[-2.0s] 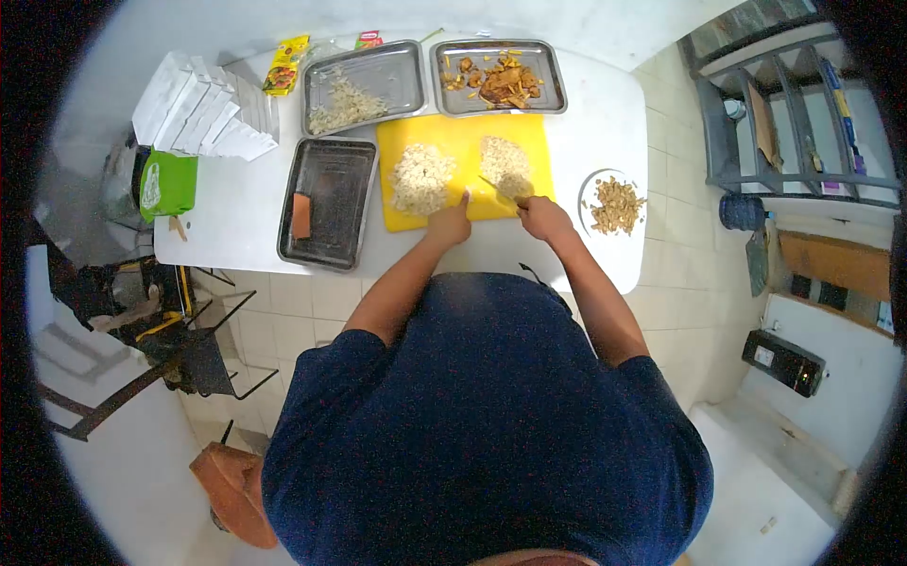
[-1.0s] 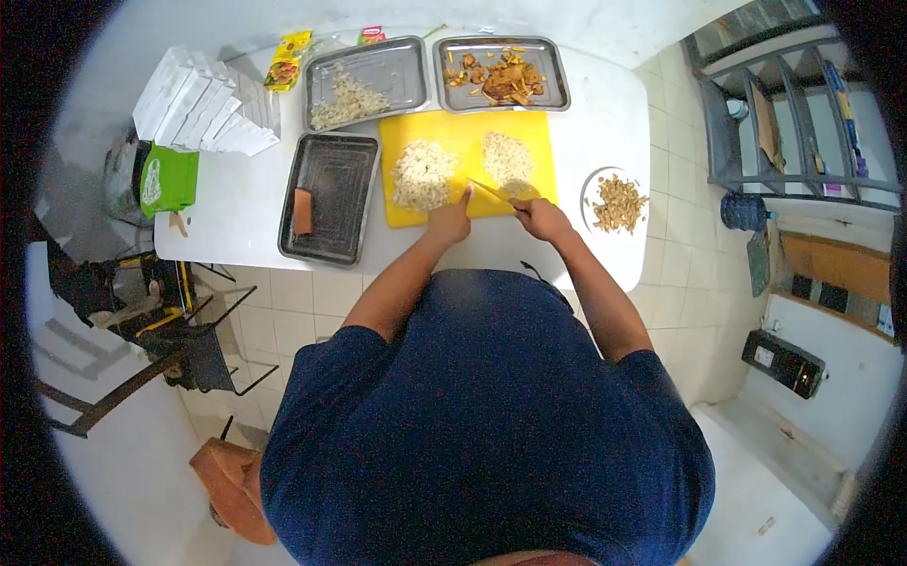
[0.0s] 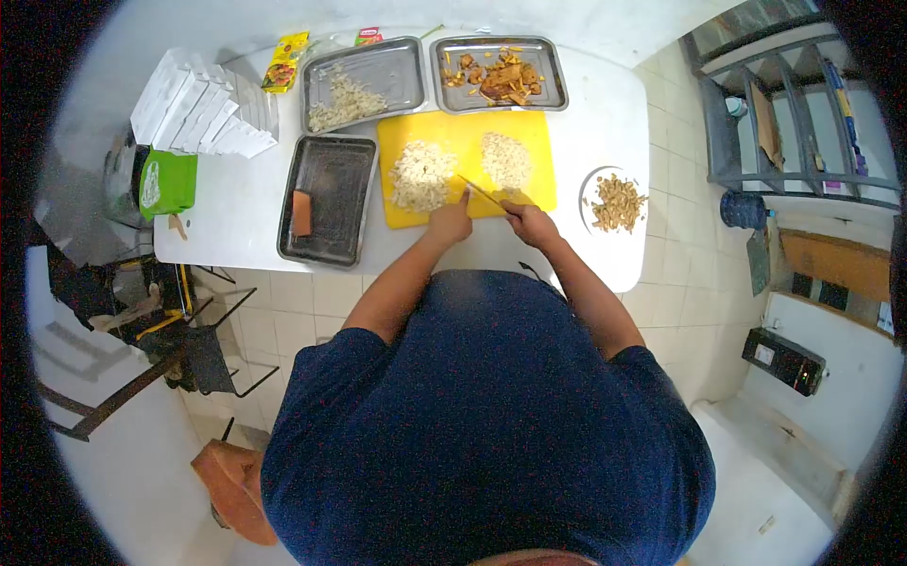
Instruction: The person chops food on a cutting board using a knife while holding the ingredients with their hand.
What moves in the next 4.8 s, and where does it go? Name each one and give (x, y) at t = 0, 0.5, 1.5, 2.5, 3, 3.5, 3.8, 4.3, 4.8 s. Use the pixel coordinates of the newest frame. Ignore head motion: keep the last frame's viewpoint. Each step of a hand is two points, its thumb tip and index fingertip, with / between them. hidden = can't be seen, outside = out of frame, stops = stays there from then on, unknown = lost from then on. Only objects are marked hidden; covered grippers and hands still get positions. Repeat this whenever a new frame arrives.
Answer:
right hand: (507, 215)/(503, 202) (509, 231)/(506, 214) (502, 223)/(500, 210) (497, 224)/(495, 218) (495, 235)/(494, 222) (498, 222)/(496, 210) (496, 231)/(495, 217) (494, 224)/(492, 210) (493, 223)/(492, 215)

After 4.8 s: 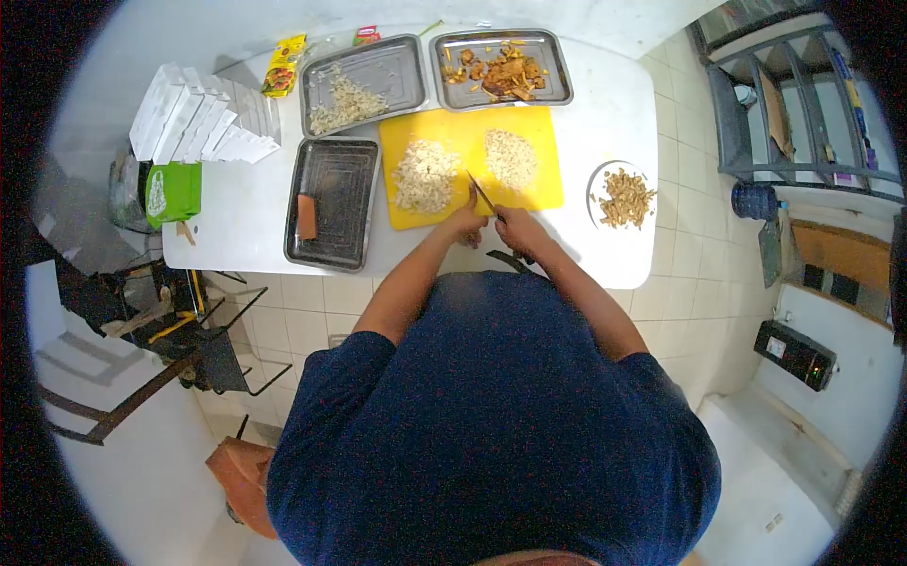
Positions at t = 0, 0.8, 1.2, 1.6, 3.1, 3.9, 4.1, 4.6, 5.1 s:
left hand: (485, 224)/(470, 192) (486, 205)/(483, 210) (486, 213)/(468, 191) (468, 217)/(472, 186) (466, 221)/(476, 188) stops
right hand: (498, 223)/(497, 214) (499, 221)/(493, 206) (497, 222)/(495, 203) (515, 217)/(514, 199) (521, 224)/(518, 210) stops

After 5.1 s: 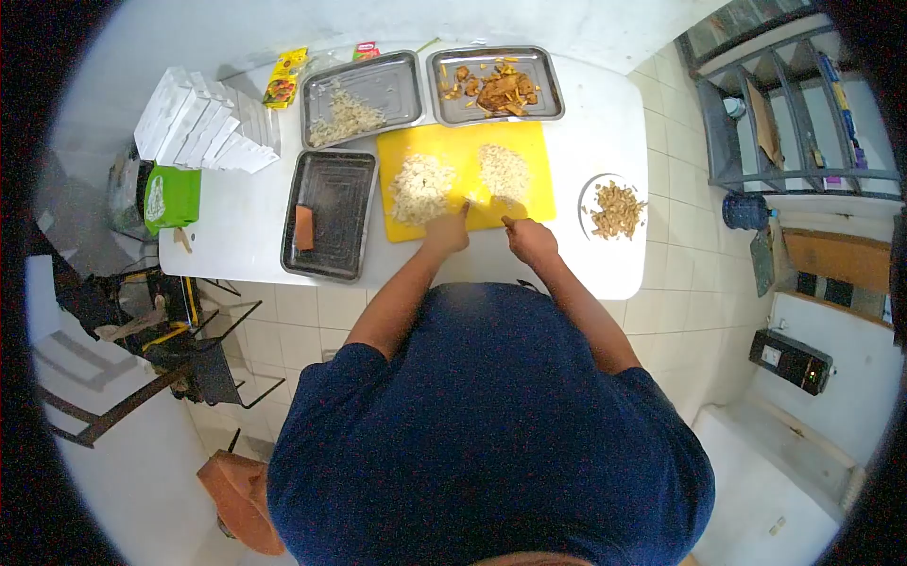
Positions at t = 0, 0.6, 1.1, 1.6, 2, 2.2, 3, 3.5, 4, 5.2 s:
left hand: (457, 235)/(465, 203) (459, 238)/(464, 203) (458, 240)/(464, 203) (463, 226)/(466, 194) (467, 230)/(465, 193) (468, 228)/(464, 191) (473, 232)/(460, 193) (468, 231)/(463, 192) (470, 229)/(460, 192) (467, 211)/(462, 207)

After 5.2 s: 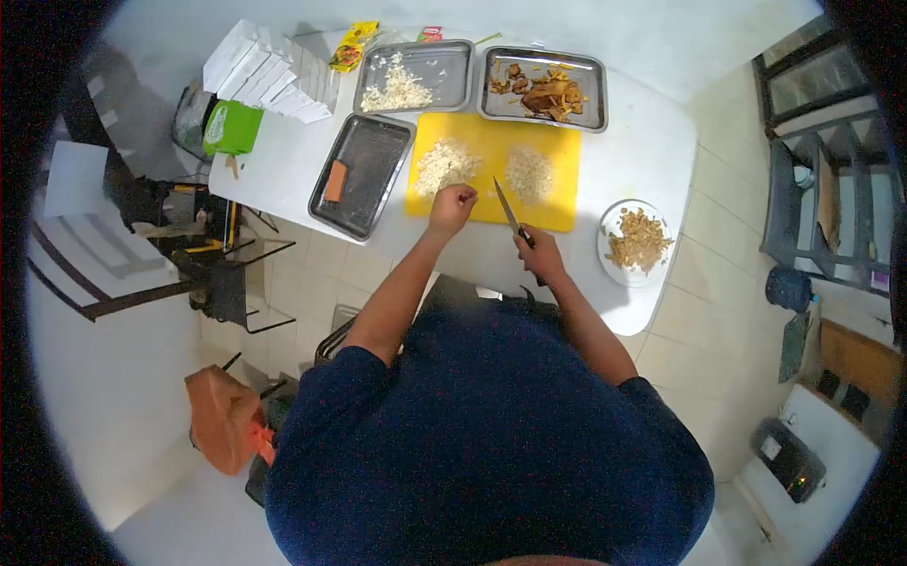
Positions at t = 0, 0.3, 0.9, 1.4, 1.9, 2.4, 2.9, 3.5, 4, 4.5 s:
kitchen knife with black handle: (514, 224) (510, 220) (496, 220) (494, 225) (487, 220) (496, 216) (510, 211) (508, 215) (513, 217) (513, 222)
left hand: (477, 199)/(475, 195) (470, 199)/(473, 192) (450, 159)/(457, 155) (452, 165)/(458, 165) (456, 163)/(456, 159) (474, 172)/(477, 169) (492, 189)/(494, 193) (491, 210)/(492, 202) (495, 202)/(493, 191) (489, 195)/(493, 190)
right hand: (516, 238)/(517, 232) (513, 235)/(514, 227) (496, 236)/(500, 230) (493, 243)/(497, 238) (485, 233)/(490, 230) (495, 230)/(497, 230) (511, 229)/(514, 229) (510, 231)/(515, 235) (512, 235)/(518, 233) (513, 237)/(519, 237)

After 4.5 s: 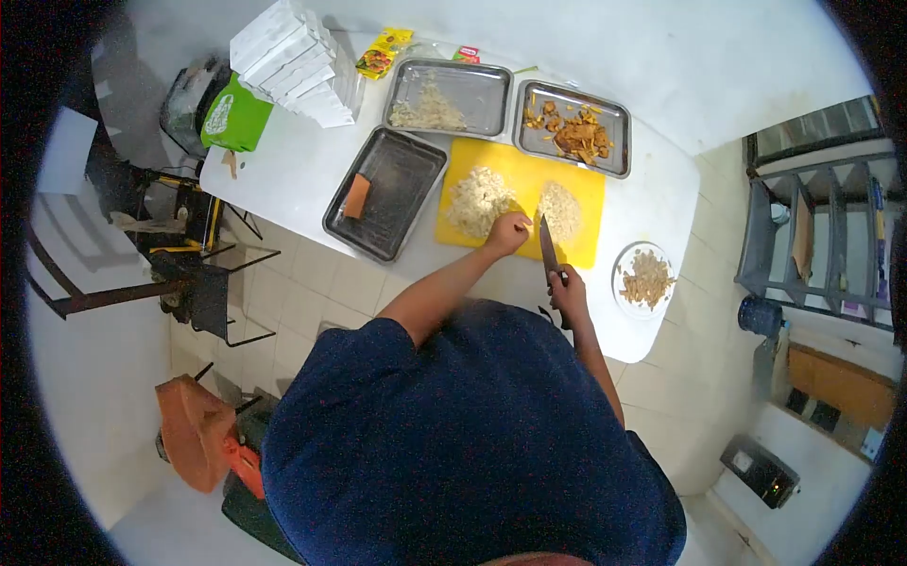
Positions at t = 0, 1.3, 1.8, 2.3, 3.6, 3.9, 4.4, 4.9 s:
left hand: (524, 231)/(528, 226) (510, 252)/(523, 226) stops

